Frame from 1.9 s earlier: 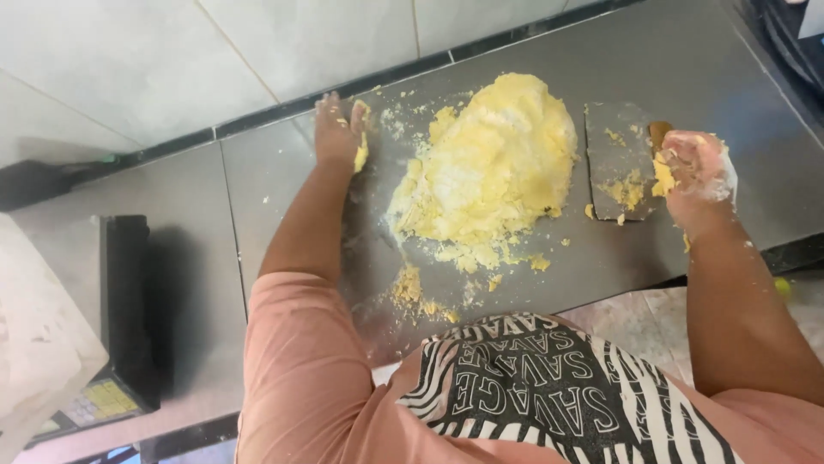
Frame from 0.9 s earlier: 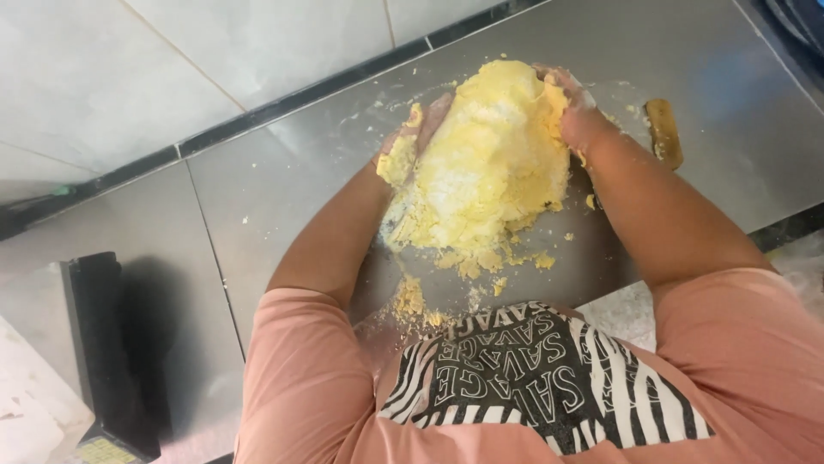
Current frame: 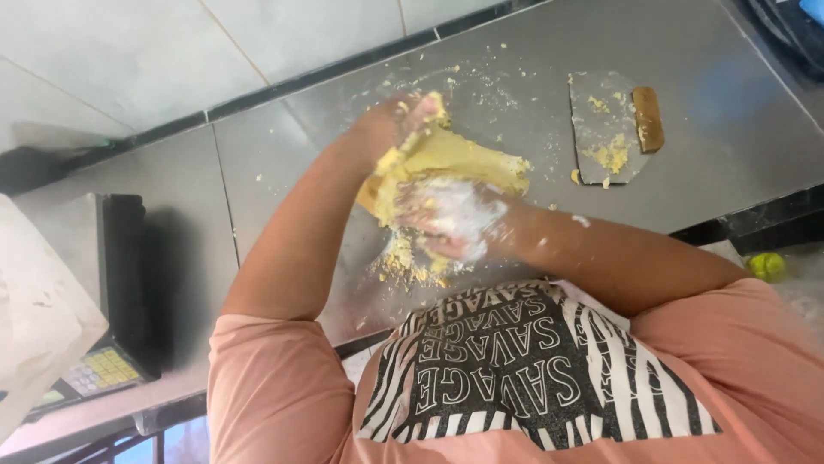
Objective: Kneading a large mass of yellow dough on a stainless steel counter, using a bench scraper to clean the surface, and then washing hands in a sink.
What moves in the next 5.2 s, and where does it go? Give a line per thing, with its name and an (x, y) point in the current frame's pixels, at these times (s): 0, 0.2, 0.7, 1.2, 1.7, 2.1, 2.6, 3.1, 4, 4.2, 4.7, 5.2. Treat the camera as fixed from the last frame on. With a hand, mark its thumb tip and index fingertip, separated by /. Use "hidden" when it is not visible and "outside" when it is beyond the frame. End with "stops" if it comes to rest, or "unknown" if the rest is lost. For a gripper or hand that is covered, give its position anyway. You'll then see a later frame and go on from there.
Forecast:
large mass of yellow dough: (435, 174) (450, 181) (419, 154) (406, 141) (409, 151) (431, 185) (436, 193) (411, 131) (413, 158) (422, 174) (431, 185) (425, 158)
left hand: (424, 98)/(423, 91) (442, 165)/(426, 126) (425, 166)/(396, 115) (315, 102)/(331, 86) (359, 108)/(367, 93) (424, 145)/(404, 114) (475, 263)/(435, 191) (419, 124)/(388, 94) (392, 153)/(385, 119) (423, 239)/(426, 183) (500, 208)/(463, 153) (404, 123)/(404, 115)
right hand: (430, 234)/(405, 202) (470, 175)/(464, 138) (429, 185)/(424, 116) (437, 91)/(421, 70) (394, 83)/(403, 81) (460, 221)/(432, 169) (467, 268)/(450, 192) (397, 114)/(410, 90) (413, 139)/(410, 104) (459, 234)/(435, 165) (601, 129)/(634, 97) (618, 104)/(623, 93)

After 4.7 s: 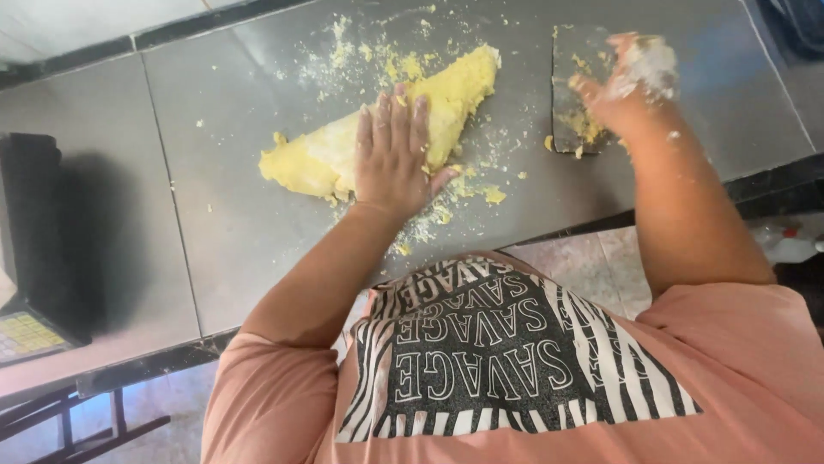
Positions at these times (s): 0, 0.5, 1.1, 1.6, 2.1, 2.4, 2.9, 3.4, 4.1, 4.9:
large mass of yellow dough: (384, 135) (383, 105) (370, 108) (370, 108) (370, 108) (370, 108) (370, 108) (368, 108) (391, 120) (317, 143)
metal bench scraper with wooden handle: (587, 90) (581, 69) (539, 196) (482, 189) (365, 202) (382, 188) (642, 149) (489, 85) (493, 58) (309, 54)
left hand: (459, 166)/(422, 100) (360, 61)/(361, 52) (247, 170)/(226, 150) (251, 164)/(232, 148) (220, 164)/(221, 149) (236, 159)/(227, 151) (237, 156)/(236, 148) (229, 119)/(222, 108) (345, 171)/(313, 147) (330, 205)/(274, 181)
right hand: (574, 83)/(612, 49) (596, 57)/(602, 44) (541, 211)/(536, 204) (491, 203)/(507, 203) (395, 218)/(381, 201) (415, 186)/(406, 174) (720, 99)/(683, 118) (498, 68)/(499, 47) (504, 57)/(512, 10) (349, 90)/(326, 48)

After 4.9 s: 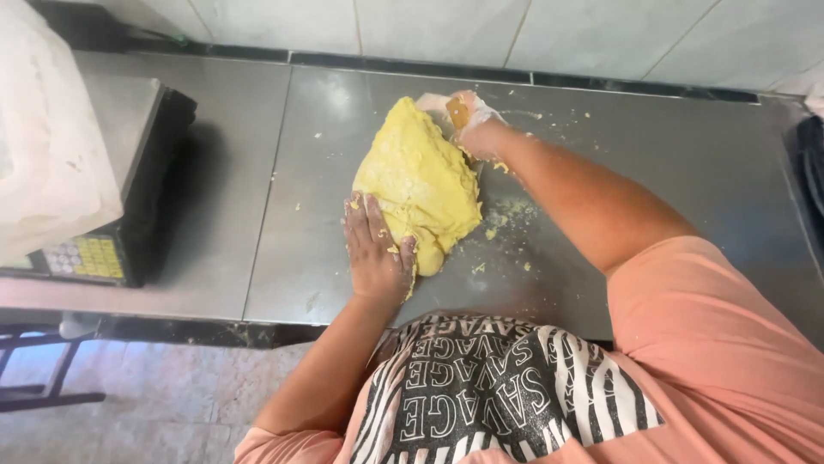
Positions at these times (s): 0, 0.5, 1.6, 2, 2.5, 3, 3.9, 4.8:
large mass of yellow dough: (416, 183) (371, 230) (402, 223) (393, 217) (391, 215) (389, 216) (392, 208) (394, 188)
metal bench scraper with wooden handle: (442, 112) (341, 156) (671, 181) (499, 182) (598, 109) (410, 95) (557, 141) (634, 196)
left hand: (414, 239)/(373, 201) (264, 96)/(273, 92) (446, 187)/(434, 151) (459, 224)/(443, 185) (462, 246)/(444, 197) (456, 246)/(443, 201) (465, 223)/(450, 168) (325, 133)/(326, 117)
right hand: (463, 151)/(457, 113) (381, 201)/(334, 157) (680, 186)/(691, 175) (509, 170)/(517, 140) (601, 87)/(601, 69) (427, 87)/(418, 79) (570, 131)/(586, 110) (662, 197)/(675, 184)

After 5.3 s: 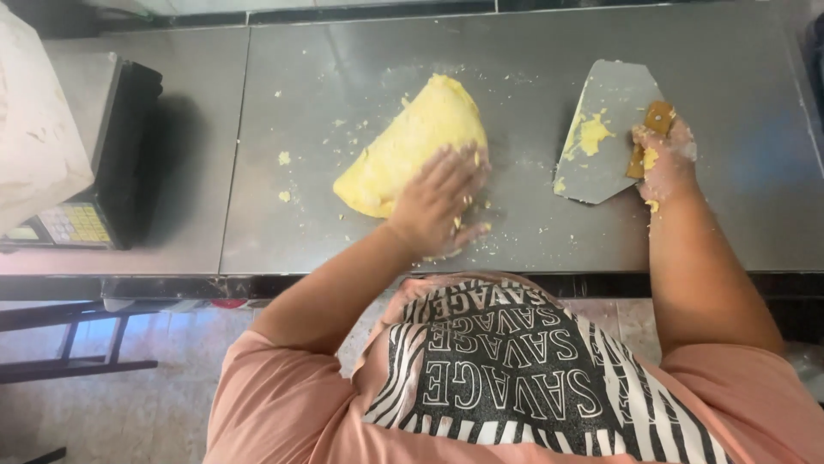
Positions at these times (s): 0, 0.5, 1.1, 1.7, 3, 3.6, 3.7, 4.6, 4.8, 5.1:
large mass of yellow dough: (416, 150) (414, 131) (387, 80) (401, 84) (420, 96) (393, 87) stops
metal bench scraper with wooden handle: (609, 133) (615, 127) (607, 126) (609, 125) (617, 105) (289, 28) (276, 28) (337, 167) (363, 135) (448, 73)
left hand: (488, 219)/(493, 156) (498, 160)/(474, 92) (395, 9)/outside (439, 47)/(424, 28) (396, 100)/(401, 76) (181, 172)/(190, 145) (180, 171)/(190, 145) (194, 162)/(201, 139) (211, 156)/(226, 136) (317, 116)/(312, 83)
right hand: (638, 127)/(647, 110) (647, 123)/(652, 109) (637, 124)/(648, 114) (638, 126)/(652, 112) (638, 101)/(658, 83) (281, 18)/outside (267, 15)/outside (353, 153)/(344, 161) (386, 131)/(382, 147) (481, 97)/(494, 66)

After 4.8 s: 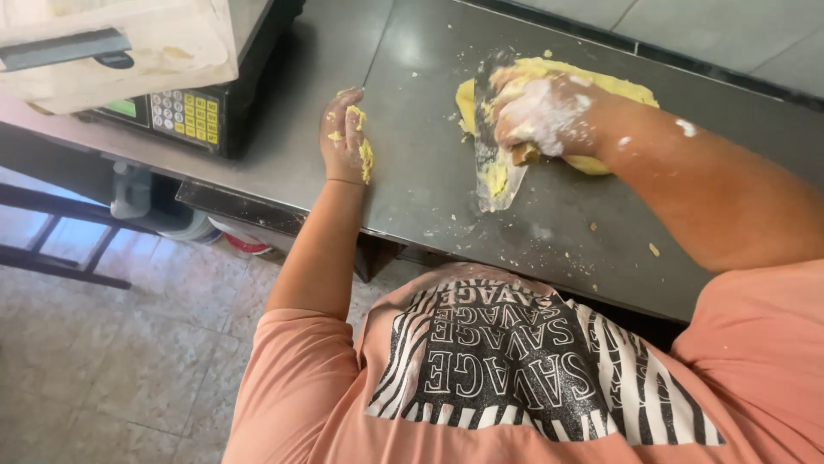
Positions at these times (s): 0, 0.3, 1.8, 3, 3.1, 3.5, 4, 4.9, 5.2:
large mass of yellow dough: (556, 103) (547, 110) (671, 84) stops
metal bench scraper with wooden handle: (500, 139) (613, 110) (637, 109) (643, 115) (637, 109) (627, 110) (622, 106) (635, 162) (651, 152)
left hand: (349, 112)/(362, 98) (488, 110)/(495, 79) (561, 240)/(617, 164) (587, 115)/(594, 85) (579, 120)/(577, 78) (550, 161)/(564, 98) (588, 71)/(605, 72) (588, 124)/(619, 62) (590, 215)/(645, 185)
right hand: (523, 143)/(515, 156) (637, 141)/(658, 118) (700, 97)/(688, 90) (657, 136)/(698, 120) (657, 130)/(702, 112) (648, 123)/(683, 104) (638, 118)/(680, 104) (643, 191)/(651, 184) (670, 169)/(657, 171)

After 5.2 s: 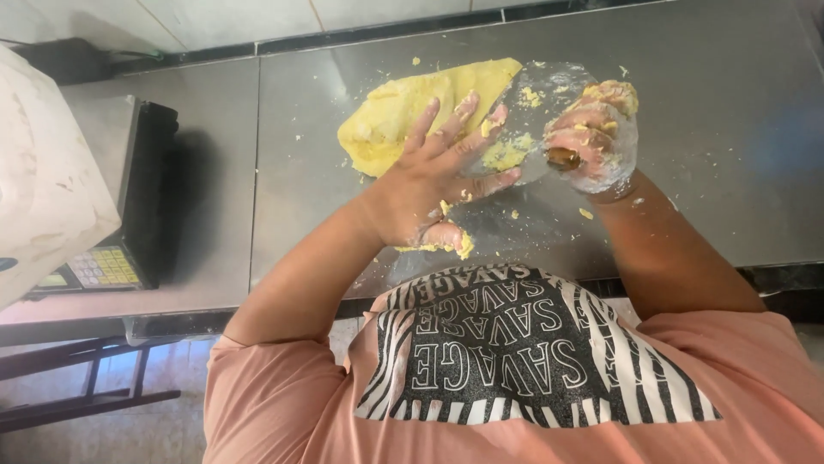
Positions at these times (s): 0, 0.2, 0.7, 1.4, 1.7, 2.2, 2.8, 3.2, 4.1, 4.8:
metal bench scraper with wooden handle: (534, 126) (526, 140) (516, 194) (554, 95) (518, 89) (524, 76) (462, 167) (455, 167) (464, 136) (479, 104)
left hand: (452, 240)/(516, 176) (460, 249)/(517, 188) (456, 257)/(515, 164) (445, 120)/(456, 87) (420, 84)/(462, 89) (421, 93)/(462, 93) (421, 53)/(399, 24) (410, 70)/(422, 62) (408, 69)/(346, 40) (411, 64)/(365, 38)
right hand: (559, 136)/(547, 142) (547, 145)/(543, 153) (552, 185)/(548, 182) (564, 114)/(606, 93) (538, 111)/(580, 81) (539, 91)/(578, 62) (497, 182)/(494, 191) (480, 195)/(486, 182) (501, 144)/(498, 142) (524, 118)/(521, 118)

